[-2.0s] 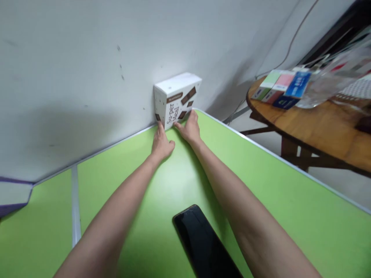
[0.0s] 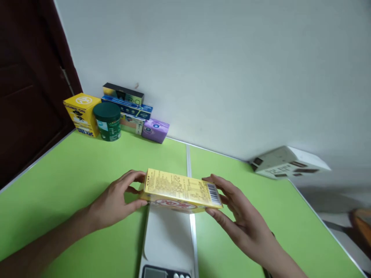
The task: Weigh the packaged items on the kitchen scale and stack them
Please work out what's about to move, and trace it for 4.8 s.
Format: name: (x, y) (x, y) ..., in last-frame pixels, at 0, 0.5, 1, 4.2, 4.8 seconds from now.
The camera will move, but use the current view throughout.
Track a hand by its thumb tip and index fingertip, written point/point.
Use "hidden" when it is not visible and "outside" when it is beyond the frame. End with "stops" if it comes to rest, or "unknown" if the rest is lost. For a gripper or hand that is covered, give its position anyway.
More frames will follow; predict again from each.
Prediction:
flat yellow snack box: (181, 192) (165, 221) (215, 213) hidden (291, 174)
dark green jar: (108, 121) (108, 121) (108, 121) (118, 126) (131, 150)
left hand: (143, 200)/(148, 178) (140, 240)/(139, 198) (201, 228)/(191, 197) (113, 141)/(104, 120) (123, 155)/(119, 134)
right hand: (212, 208)/(210, 180) (234, 275)/(241, 226) (274, 257)/(267, 225) (118, 113)/(120, 111) (132, 158)/(139, 135)

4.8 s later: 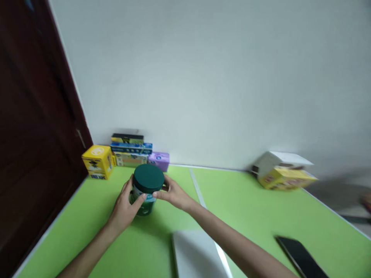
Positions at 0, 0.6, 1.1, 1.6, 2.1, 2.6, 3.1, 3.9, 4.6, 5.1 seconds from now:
dark green jar: (147, 189) (232, 274) (232, 264) (275, 189) (262, 165) (259, 168) stops
purple tissue pack: (159, 161) (159, 161) (159, 161) (159, 161) (159, 161) (159, 161) (159, 161) (161, 166) (193, 207) outside
left hand: (143, 196)/(135, 177) outside/(166, 236) outside/(201, 247) (294, 207)/(268, 181) (273, 178)/(256, 161) (271, 195)/(265, 186) (209, 254)/(215, 261) (154, 177)/(149, 165) (177, 253)/(173, 217) outside/(167, 253)
right hand: (153, 198)/(151, 175) outside/(231, 227) outside/(242, 247) (289, 213)/(289, 199) (265, 186)/(270, 177) (270, 199)/(262, 192) outside/(210, 266) (167, 171)/(171, 160) (207, 226)/(200, 209) outside/(236, 256)

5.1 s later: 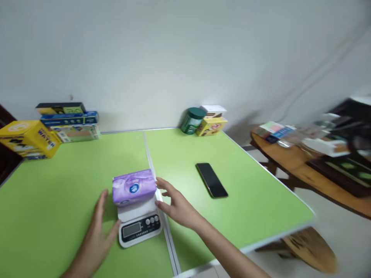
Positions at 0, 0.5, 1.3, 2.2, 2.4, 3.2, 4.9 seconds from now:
purple tissue pack: (134, 188) (139, 185) (220, 131) (218, 131) stops
yellow cube box: (30, 140) (30, 140) (30, 140) (30, 140) (30, 140) (30, 140) (137, 182)
right hand: (156, 202)/(153, 177) (158, 196)/(153, 164) (225, 138)/(229, 131) (221, 136)/(226, 131) (223, 137)/(225, 134) (118, 180)/(111, 179) (141, 206)/(151, 162)

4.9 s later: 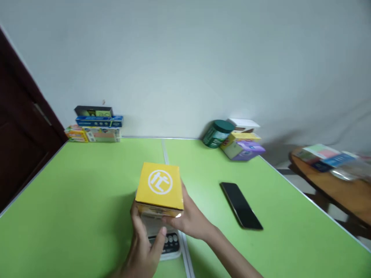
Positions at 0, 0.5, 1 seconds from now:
yellow cube box: (160, 193) (176, 193) (253, 148)
right hand: (162, 221)/(175, 173) (185, 229)/(185, 172) (246, 173)/(251, 160)

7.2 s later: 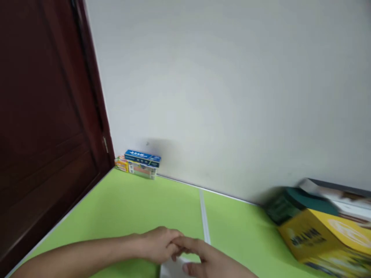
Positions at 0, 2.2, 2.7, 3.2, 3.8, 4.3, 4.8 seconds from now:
blue toothpaste box: (143, 158) (177, 271) outside (254, 241) (238, 201) stops
right hand: (189, 269)/(169, 246) outside outside outside/(339, 274) (289, 256)/(281, 243) (251, 235)/(243, 220) (173, 225)/(167, 220)

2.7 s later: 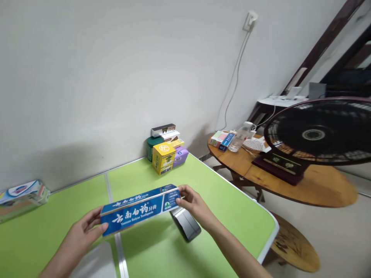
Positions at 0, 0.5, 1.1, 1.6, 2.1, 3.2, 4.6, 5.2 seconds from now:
blue toothpaste box: (140, 210) (139, 182) (133, 163) stops
white and blue soap box: (27, 195) (27, 195) (27, 195) (27, 195) (27, 195) (57, 196) outside (110, 222)
white and yellow soap box: (3, 206) (3, 206) (3, 206) (3, 206) (3, 206) (29, 210) (16, 226) (16, 226)
left hand: (106, 220)/(102, 209) (117, 192)/(112, 186) (119, 171)/(117, 166) (120, 167)/(118, 165) (54, 249)/(66, 233) (9, 216)/(10, 214) outside (96, 240)/(102, 214)
right hand: (175, 200)/(177, 195) (163, 180)/(162, 172) (149, 180)/(147, 175) (132, 184)/(130, 177) (54, 245)/(51, 244) (60, 194)/(66, 190) outside/(94, 273) (125, 223)/(117, 219)

